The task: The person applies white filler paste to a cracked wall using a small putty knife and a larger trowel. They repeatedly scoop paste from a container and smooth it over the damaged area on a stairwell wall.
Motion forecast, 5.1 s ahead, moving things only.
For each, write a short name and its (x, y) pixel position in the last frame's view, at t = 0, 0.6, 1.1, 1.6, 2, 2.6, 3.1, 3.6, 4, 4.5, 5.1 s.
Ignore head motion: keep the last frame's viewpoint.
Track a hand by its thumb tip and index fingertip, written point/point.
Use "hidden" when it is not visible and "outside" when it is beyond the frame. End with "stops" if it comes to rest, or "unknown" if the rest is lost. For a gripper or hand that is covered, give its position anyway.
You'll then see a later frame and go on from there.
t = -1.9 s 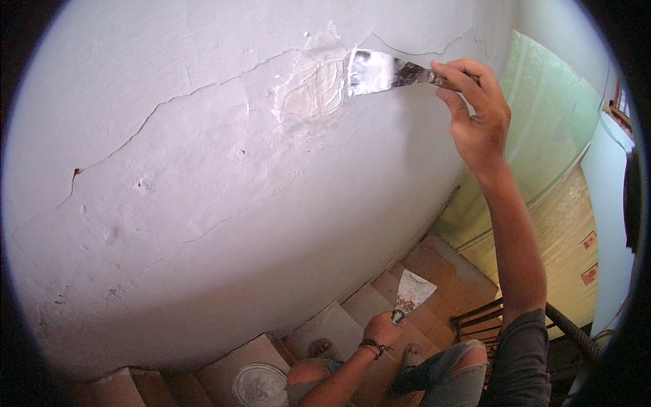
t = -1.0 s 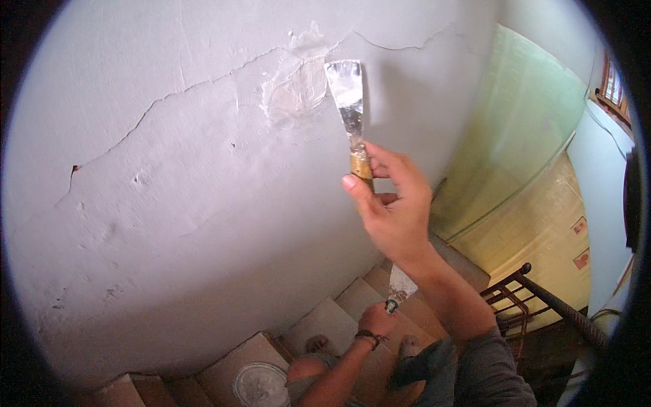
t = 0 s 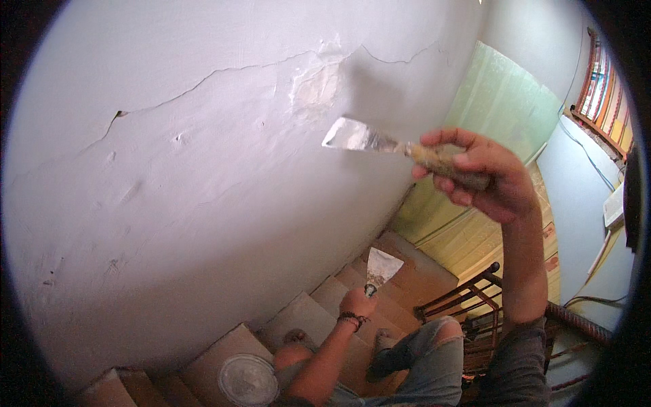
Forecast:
narrow putty knife with wooden handle: (397, 148) (373, 76) (357, 65) (364, 70) (362, 48) (369, 55) (366, 41) (358, 36) (360, 55) (357, 40) (359, 43)
right hand: (461, 151)/(424, 139) (416, 18)/(404, 51) outside/(394, 30) outside/(390, 34) outside/(397, 2) outside/(395, 24) outside outside outside/(386, 24) outside outside

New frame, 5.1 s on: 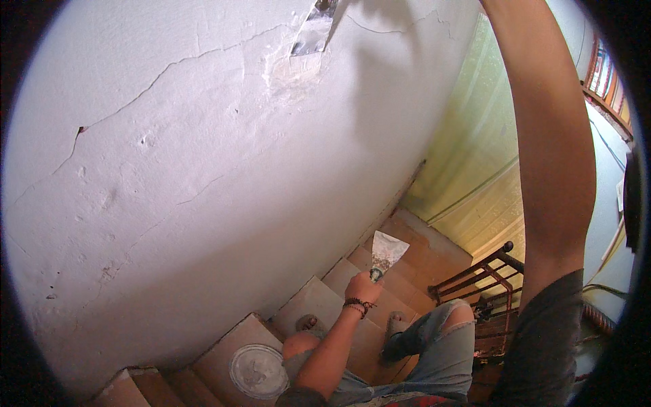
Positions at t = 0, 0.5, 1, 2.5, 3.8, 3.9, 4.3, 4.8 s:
narrow putty knife with wooden handle: (323, 8) (340, 10) (333, 2) (308, 3) (458, 249) (457, 250) (452, 264) (449, 265)
wide scraper with green handle: (382, 263) (382, 262) (382, 263) (382, 262) (373, 269) (375, 269) (381, 281) (374, 285)
left hand: (382, 281)/(372, 282) (383, 280)/(373, 281) (383, 280)/(372, 281) (383, 280)/(371, 281) (375, 293)/(364, 294) (376, 294)/(365, 295) (372, 302)/(367, 296) (365, 302)/(361, 297)

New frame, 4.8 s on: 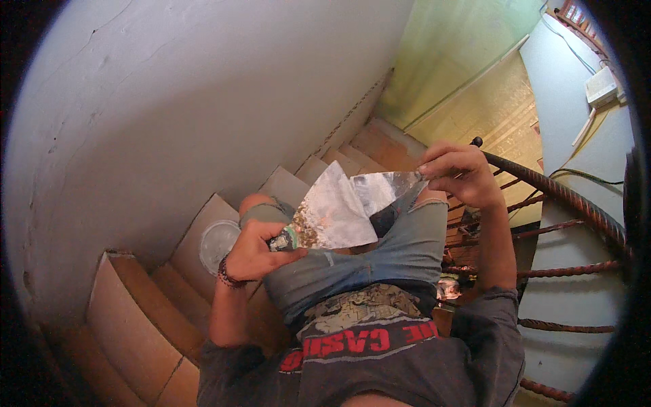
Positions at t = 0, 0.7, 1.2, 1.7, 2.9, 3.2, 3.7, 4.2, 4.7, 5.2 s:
narrow putty knife with wooden handle: (409, 181) (380, 174) (373, 168) (389, 160) (392, 160) (395, 157) (393, 165) (372, 162) (368, 171) (388, 88)
wide scraper with green handle: (310, 226) (290, 212) (304, 189) (285, 176) (299, 169) (297, 169) (293, 163) (308, 171) (307, 170) (285, 168)
left hand: (302, 251)/(296, 245) (298, 243)/(292, 236) (309, 219)/(297, 222) (296, 199)/(287, 203) (286, 191)/(280, 181) (277, 187)/(272, 176) (303, 188)/(292, 185) (321, 195)/(309, 196) (326, 198)/(312, 200) (303, 185)/(295, 195)
right hand: (432, 189)/(425, 172) (392, 197)/(391, 171) (390, 193)/(386, 170) (406, 174)/(399, 155) (425, 160)/(405, 173) (429, 150)/(414, 172) (426, 177)/(407, 175) (400, 176)/(385, 170) (400, 183)/(383, 179) (418, 99)/(394, 97)

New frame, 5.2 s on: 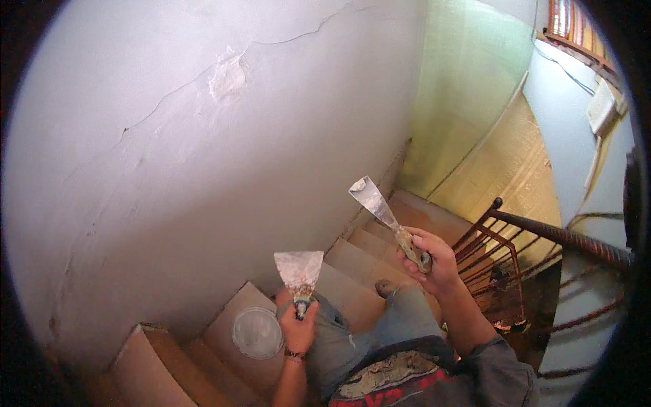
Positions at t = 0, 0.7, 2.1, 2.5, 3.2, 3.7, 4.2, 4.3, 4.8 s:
narrow putty knife with wooden handle: (393, 225) (347, 185) (345, 172) (357, 174) (350, 160) (344, 159) (340, 163) (343, 166) (349, 176)
wide scraper with green handle: (301, 286) (320, 279) (265, 322) (259, 327) (273, 325) (281, 320) (275, 323) (279, 322) (268, 230)
left hand: (317, 302)/(309, 308) (322, 307)/(313, 309) (279, 339)/(268, 337) (271, 344)/(258, 338) (288, 339)/(270, 332) (298, 334)/(279, 333) (292, 335)/(280, 337) (292, 334)/(283, 337) (287, 247)/(275, 242)
right hand: (419, 236)/(398, 230) (366, 212)/(347, 205) (375, 179)/(354, 179) (384, 182)/(364, 183) (375, 164)/(360, 167) (374, 171)/(357, 160) (369, 175)/(349, 167) (369, 177)/(351, 172) (354, 204)/(345, 197)

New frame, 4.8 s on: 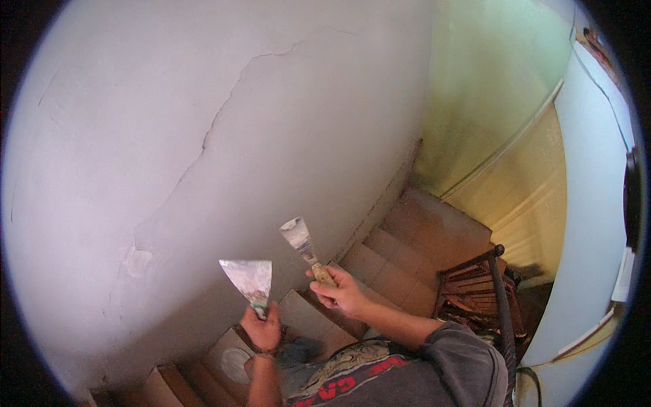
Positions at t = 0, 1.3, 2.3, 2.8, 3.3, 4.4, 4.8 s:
narrow putty knife with wooden handle: (311, 258) (370, 249) (359, 254) (357, 255) (365, 251) (395, 269) (383, 263)
wide scraper with green handle: (256, 294) (214, 201) (225, 199) (239, 291) (273, 324) (314, 400) (252, 405)
left hand: (271, 306)/(263, 302) (195, 221)/(191, 217) (211, 222)/(203, 215) (247, 302)/(239, 290) (297, 337)/(287, 329) (343, 390)/(341, 395) outside
right hand: (313, 286)/(309, 275) (366, 267)/(364, 260) (354, 269)/(353, 263) (352, 269)/(350, 263) (365, 266)/(360, 267) (417, 263)/(399, 284) (405, 259)/(387, 280)

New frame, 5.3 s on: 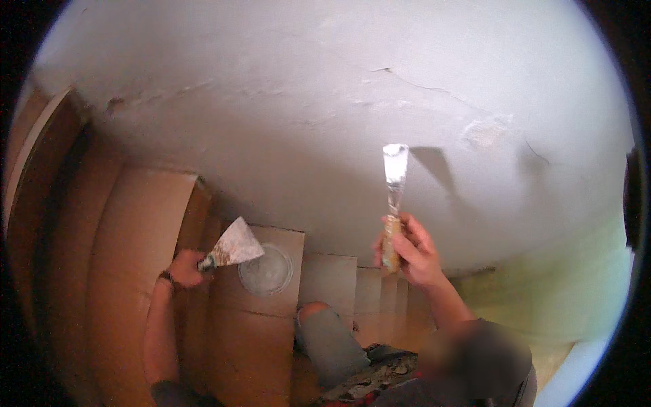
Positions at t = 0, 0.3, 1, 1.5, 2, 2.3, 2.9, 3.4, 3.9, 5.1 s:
narrow putty knife with wooden handle: (394, 206) (404, 177) (367, 180) (383, 177) (385, 217) (355, 193) (374, 197) (365, 225) (346, 291) (338, 216)
wide scraper with green handle: (222, 253) (222, 279) (226, 297) (227, 296) (227, 289) (228, 287) (231, 291) (227, 289) (229, 287) (231, 294)
left hand: (210, 277)/(206, 266) (205, 299)/(205, 288) (209, 312)/(208, 304) (210, 313)/(209, 306) (215, 309)/(213, 303) (216, 307)/(213, 302) (218, 312)/(213, 305) (225, 312)/(221, 308) (228, 310)/(222, 309) (235, 311)/(234, 303)
right hand: (396, 235)/(385, 218) (370, 220)/(394, 190) (338, 205)/(360, 201) (345, 201)/(371, 202) (351, 240)/(371, 237) (324, 215)/(348, 219) (343, 212)/(361, 220) (341, 242)/(358, 251) (353, 318)/(334, 297) (340, 240)/(351, 227)

